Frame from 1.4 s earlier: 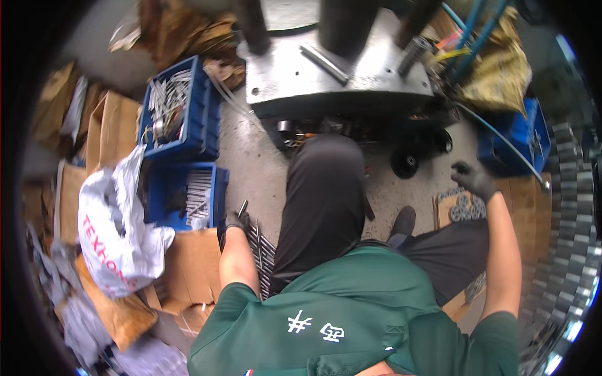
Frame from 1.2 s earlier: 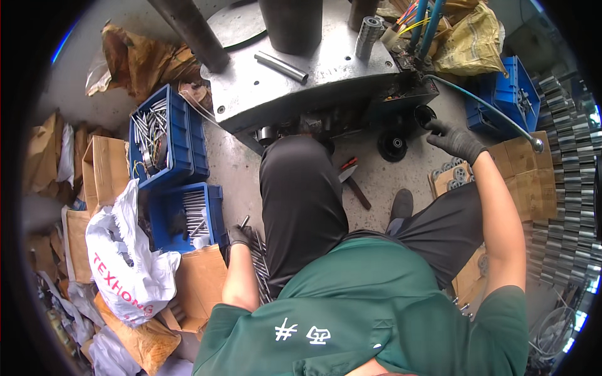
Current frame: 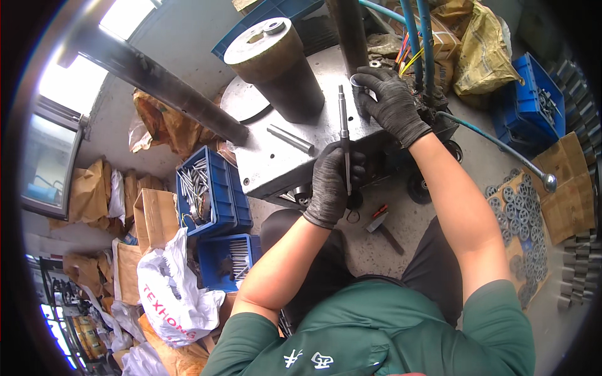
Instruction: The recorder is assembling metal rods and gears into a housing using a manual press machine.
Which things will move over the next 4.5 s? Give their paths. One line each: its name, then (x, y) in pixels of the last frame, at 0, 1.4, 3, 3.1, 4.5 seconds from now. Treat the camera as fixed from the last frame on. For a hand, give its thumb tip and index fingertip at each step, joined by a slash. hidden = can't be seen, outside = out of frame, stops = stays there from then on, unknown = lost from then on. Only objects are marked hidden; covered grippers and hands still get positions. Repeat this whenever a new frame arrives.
stepped steel shaft: (345, 139) (494, 177) (519, 263) (517, 261) (484, 256)
left hand: (341, 150)/(352, 147) (380, 205)/(386, 194) (351, 215)/(355, 206) (350, 215)/(353, 206) (345, 218)/(348, 209)
right hand: (359, 89)/(359, 79) (482, 188)/(479, 179) (518, 253)/(516, 257) (515, 253)/(514, 256) (485, 260)/(494, 256)

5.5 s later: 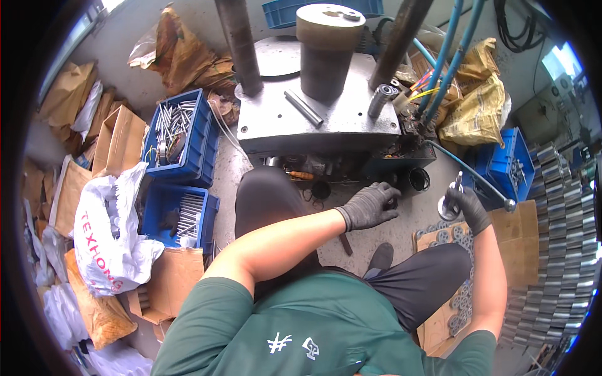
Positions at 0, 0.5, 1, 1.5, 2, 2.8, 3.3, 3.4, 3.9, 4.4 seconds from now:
stepped steel shaft: (457, 188) (346, 155) (332, 152) (312, 145) (305, 65) outside outside outside outside outside
grey metal gear with holes: (448, 209) (370, 193) (358, 180) (338, 173) (311, 81) (329, 10) (337, 12) (341, 11) (339, 12) (333, 13)
steel sleeve tube: (303, 108) (303, 108) (299, 109) (280, 106) (294, 23) outside outside outside outside outside
small ball bearing: (458, 185) (342, 147) (324, 141) (305, 136) (307, 55) outside outside outside hidden hidden
left hand: (392, 217)/(396, 198) (365, 174)/(369, 179) (351, 164)/(356, 172) (334, 154)/(335, 158) (323, 75)/(321, 62) outside outside outside outside outside
right hand: (450, 190)/(448, 198) (426, 174)/(423, 155) (412, 180)/(408, 169) (394, 201)/(390, 199) (403, 210)/(393, 198) (393, 212)/(391, 197) (482, 182)/(481, 171) (482, 195)/(480, 179) (454, 233)/(455, 225) (456, 229)/(457, 226)

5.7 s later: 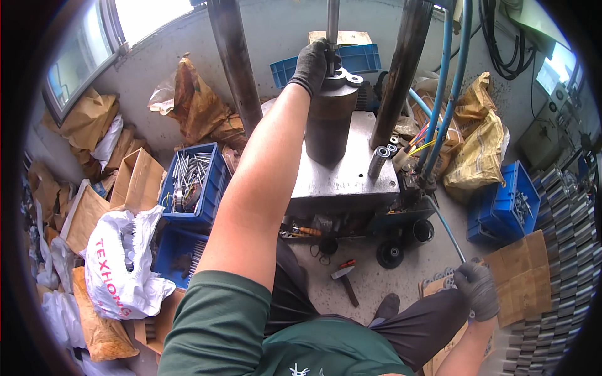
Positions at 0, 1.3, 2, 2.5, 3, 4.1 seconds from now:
steel sleeve tube: (333, 21) (334, 24) (331, 28) (331, 33) (331, 34) (335, 36)
left hand: (322, 39)/(336, 48) (336, 46)/(337, 44) (322, 50)/(333, 47) (323, 54)/(336, 53) stops
right hand: (458, 275)/(459, 272) (463, 278)/(459, 270) (461, 279)/(457, 272) (464, 269)/(464, 260) (467, 270)/(462, 261) (497, 220)/(496, 210)

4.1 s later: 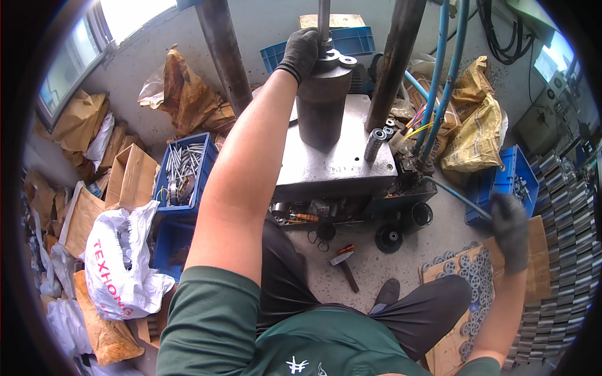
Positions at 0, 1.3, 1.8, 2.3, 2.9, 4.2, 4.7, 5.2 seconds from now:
left hand: (315, 36)/(328, 37) (302, 26)/(304, 30) (261, 185)/(260, 178) (271, 330)/(269, 326) (179, 319)/(175, 319) outside (224, 365)/(220, 365) (206, 356)/(208, 356)
right hand: (496, 204)/(495, 193) (497, 98)/(504, 105) (497, 189)/(498, 179) (447, 223)/(446, 221) (437, 212)/(436, 210) (444, 215)/(442, 215) (446, 218)/(443, 218) (436, 223)/(434, 224)

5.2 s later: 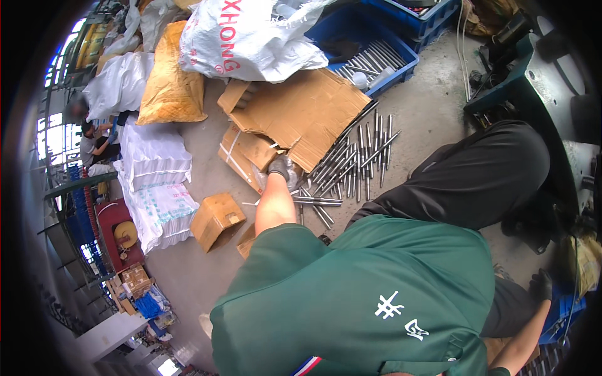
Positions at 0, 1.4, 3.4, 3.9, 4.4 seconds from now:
stack of ball bearings: hidden hidden (381, 68) (567, 205) (566, 199)
translucent plastic wrapper: hidden hidden (388, 69) (567, 208) (569, 202)
left hand: (287, 160)/(288, 161) (336, 166)/(335, 163) (385, 78)/(390, 70) (584, 207)/(581, 198) (585, 194)/(583, 189)
right hand: (541, 268)/(539, 266) (539, 287)/(537, 286) (547, 224)/(550, 209) (558, 202)/(562, 194) (552, 207)/(554, 190)

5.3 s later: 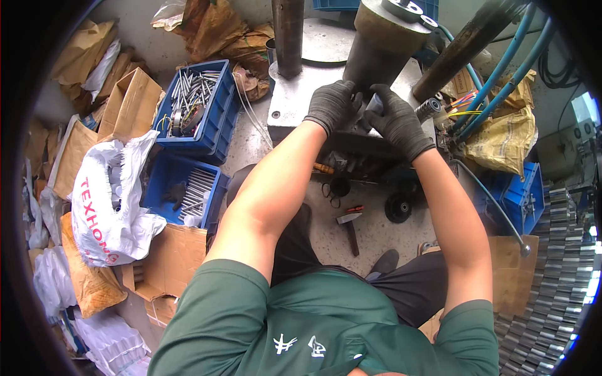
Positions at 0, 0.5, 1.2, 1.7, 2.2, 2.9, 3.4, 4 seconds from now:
stack of ball bearings: (371, 111) (384, 103) stops
translucent plastic wrapper: (374, 104) (397, 84) (453, 164) (440, 173) hidden hidden hidden hidden
left hand: (357, 97)/(348, 92) (354, 59)/(365, 69) (449, 153)/(447, 139) (442, 168)/(440, 151) (122, 181)/(132, 169) (365, 109)/(374, 90) (375, 94)/(374, 87) (429, 151)/(428, 138)
right hand: (368, 117)/(373, 90) (385, 90)/(398, 65) (445, 173)/(459, 155) (436, 176)/(442, 165) (464, 189)/(451, 168) (435, 188)/(437, 169) (423, 177)/(425, 164) (426, 188)/(436, 176)

